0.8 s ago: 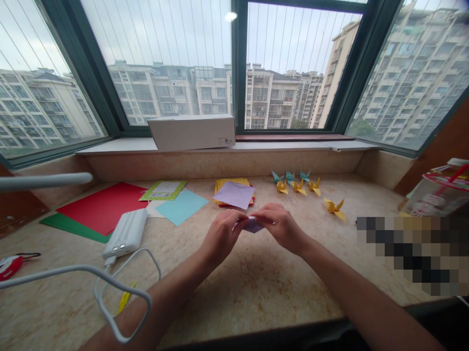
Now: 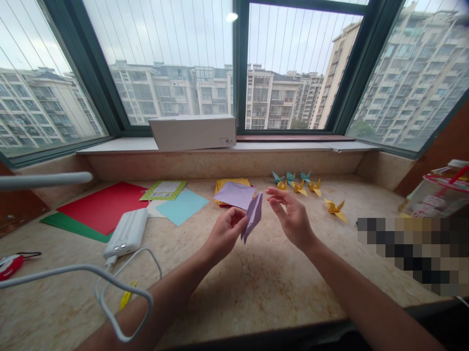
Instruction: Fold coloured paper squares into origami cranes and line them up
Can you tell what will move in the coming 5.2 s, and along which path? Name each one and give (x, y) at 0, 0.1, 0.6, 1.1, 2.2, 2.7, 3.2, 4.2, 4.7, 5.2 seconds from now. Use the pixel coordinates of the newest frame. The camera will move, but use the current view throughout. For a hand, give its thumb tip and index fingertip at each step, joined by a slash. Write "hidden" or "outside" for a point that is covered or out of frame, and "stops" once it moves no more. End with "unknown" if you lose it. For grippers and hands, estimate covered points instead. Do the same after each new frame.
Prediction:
purple origami crane: (253, 215) (254, 214) (255, 217) (251, 217) (240, 210) (252, 214) (252, 215) (252, 215) (253, 208) (239, 204)
left hand: (253, 219)/(249, 219) (252, 217)/(246, 214) (254, 220)/(253, 224) (254, 219)/(249, 219) (249, 220)/(247, 226) (252, 219)/(249, 215) (251, 220)/(249, 206) (250, 220)/(253, 220) (255, 220)/(247, 208) (243, 209)/(237, 207)
right hand: (268, 203)/(265, 194) (267, 205)/(264, 194) (256, 216)/(257, 212) (256, 217)/(254, 212) (250, 227)/(241, 213) (255, 216)/(253, 205) (255, 216)/(260, 207) (261, 218)/(256, 221) (257, 218)/(261, 200) (251, 224)/(251, 221)

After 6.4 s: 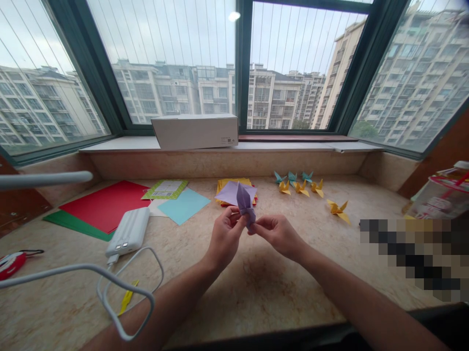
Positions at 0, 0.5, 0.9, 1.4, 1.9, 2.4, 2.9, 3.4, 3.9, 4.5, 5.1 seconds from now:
purple origami crane: (246, 207) (250, 208) (253, 210) (254, 215) (256, 214) (258, 214) (254, 208) stops
left hand: (252, 215)/(247, 214) (254, 218)/(253, 219) (256, 219)/(255, 218) (258, 222)/(255, 224) (256, 222)/(258, 221) (257, 223)/(257, 219) (256, 219)/(251, 210) (250, 215)/(247, 210) (257, 221)/(258, 210) (250, 215)/(255, 207) (251, 216)/(251, 210)
right hand: (251, 226)/(248, 230) (255, 220)/(254, 217) (257, 219)/(256, 215) (259, 217)/(256, 216) (261, 218)/(259, 216) (261, 221)/(261, 224) (257, 218)/(260, 209) (254, 222)/(255, 210) (256, 221)/(255, 218) (259, 219)/(258, 217) (258, 219)/(260, 206)

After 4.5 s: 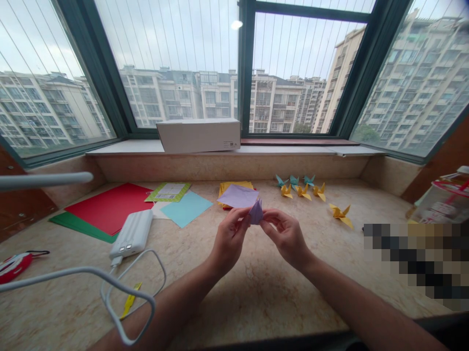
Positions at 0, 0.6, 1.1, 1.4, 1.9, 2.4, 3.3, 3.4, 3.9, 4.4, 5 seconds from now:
purple origami crane: (256, 213) (257, 214) (257, 215) (257, 215) (257, 218) (258, 222) (256, 218) (257, 218) (258, 226) (255, 223) (255, 220)
left hand: (253, 218)/(257, 210) (254, 219)/(254, 213) (254, 221)/(255, 223) (257, 221)/(252, 210) (257, 223)/(253, 212) (257, 228)/(261, 214) (257, 223)/(256, 220) (257, 223)/(257, 221) (254, 228)/(258, 222) (254, 226)/(256, 223) (254, 223)/(255, 223)
right hand: (261, 223)/(261, 220) (261, 222)/(263, 209) (263, 223)/(259, 221) (260, 222)/(265, 208) (264, 216)/(259, 216) (264, 218)/(257, 216) (260, 223)/(255, 217) (261, 223)/(255, 218) (264, 226)/(260, 221) stops

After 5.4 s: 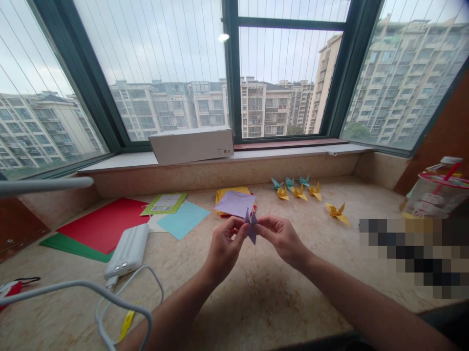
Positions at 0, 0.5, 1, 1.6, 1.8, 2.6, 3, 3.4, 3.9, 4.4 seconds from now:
purple origami crane: (251, 226) (249, 228) (253, 233) (249, 239) (246, 238) (249, 240) (253, 239) (250, 227) (251, 230) (256, 218)
left hand: (250, 225)/(249, 229) (249, 224)/(249, 227) (258, 234)/(257, 236) (253, 227)/(254, 230) (252, 227)/(252, 230) (254, 227)/(253, 229) (257, 232)/(257, 230) (246, 222)/(244, 224) (249, 225)/(249, 227) (249, 223)/(244, 222)
right hand: (254, 228)/(251, 226) (256, 223)/(252, 221) (258, 226)/(256, 222) (256, 230)/(252, 230) (255, 229)/(252, 228) (251, 229)/(249, 226) (253, 227)/(252, 228) (260, 218)/(259, 220) (251, 235)/(250, 224) (260, 219)/(260, 223)

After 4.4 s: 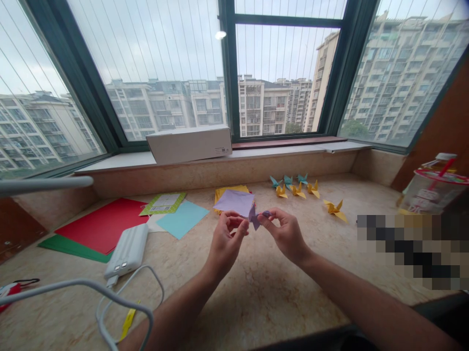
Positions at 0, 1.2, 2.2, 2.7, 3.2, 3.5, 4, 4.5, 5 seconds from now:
purple origami crane: (255, 216) (251, 220) (255, 215) (255, 215) (257, 221) (261, 228) (263, 226) (262, 224) (244, 211)
left hand: (248, 222)/(244, 220) (249, 222)/(248, 226) (244, 216)/(242, 225) (243, 217)/(243, 225) (252, 223)/(251, 228) (260, 233)/(259, 238) (259, 240)/(256, 246) (259, 239)/(256, 243) (248, 221)/(248, 226)
right hand: (259, 218)/(259, 221) (256, 222)/(255, 215) (268, 205)/(264, 208) (269, 204)/(265, 208) (263, 211)/(258, 216) (260, 215)/(258, 222) (267, 208)/(264, 213) (266, 209)/(264, 214) (266, 208)/(263, 206)

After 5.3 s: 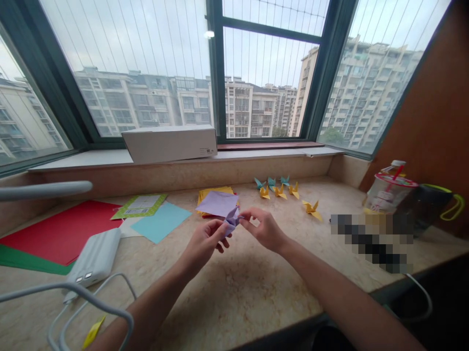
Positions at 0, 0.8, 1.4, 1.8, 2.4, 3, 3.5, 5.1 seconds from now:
purple origami crane: (231, 221) (234, 233) (234, 241) (239, 241) (234, 237) (233, 237) (238, 229) hidden
left hand: (231, 225)/(231, 231) (229, 228)/(229, 230) (233, 231)/(233, 225) (230, 235)/(233, 227) (226, 233)/(229, 231) (227, 233)/(230, 232) (218, 224)/(219, 220) (206, 219)/(205, 227)
right hand: (241, 221)/(238, 218) (238, 224)/(234, 222) (232, 235)/(232, 233) (237, 230)/(231, 228) (240, 228)/(236, 228) (239, 228)/(237, 230) (244, 220)/(242, 221) unknown

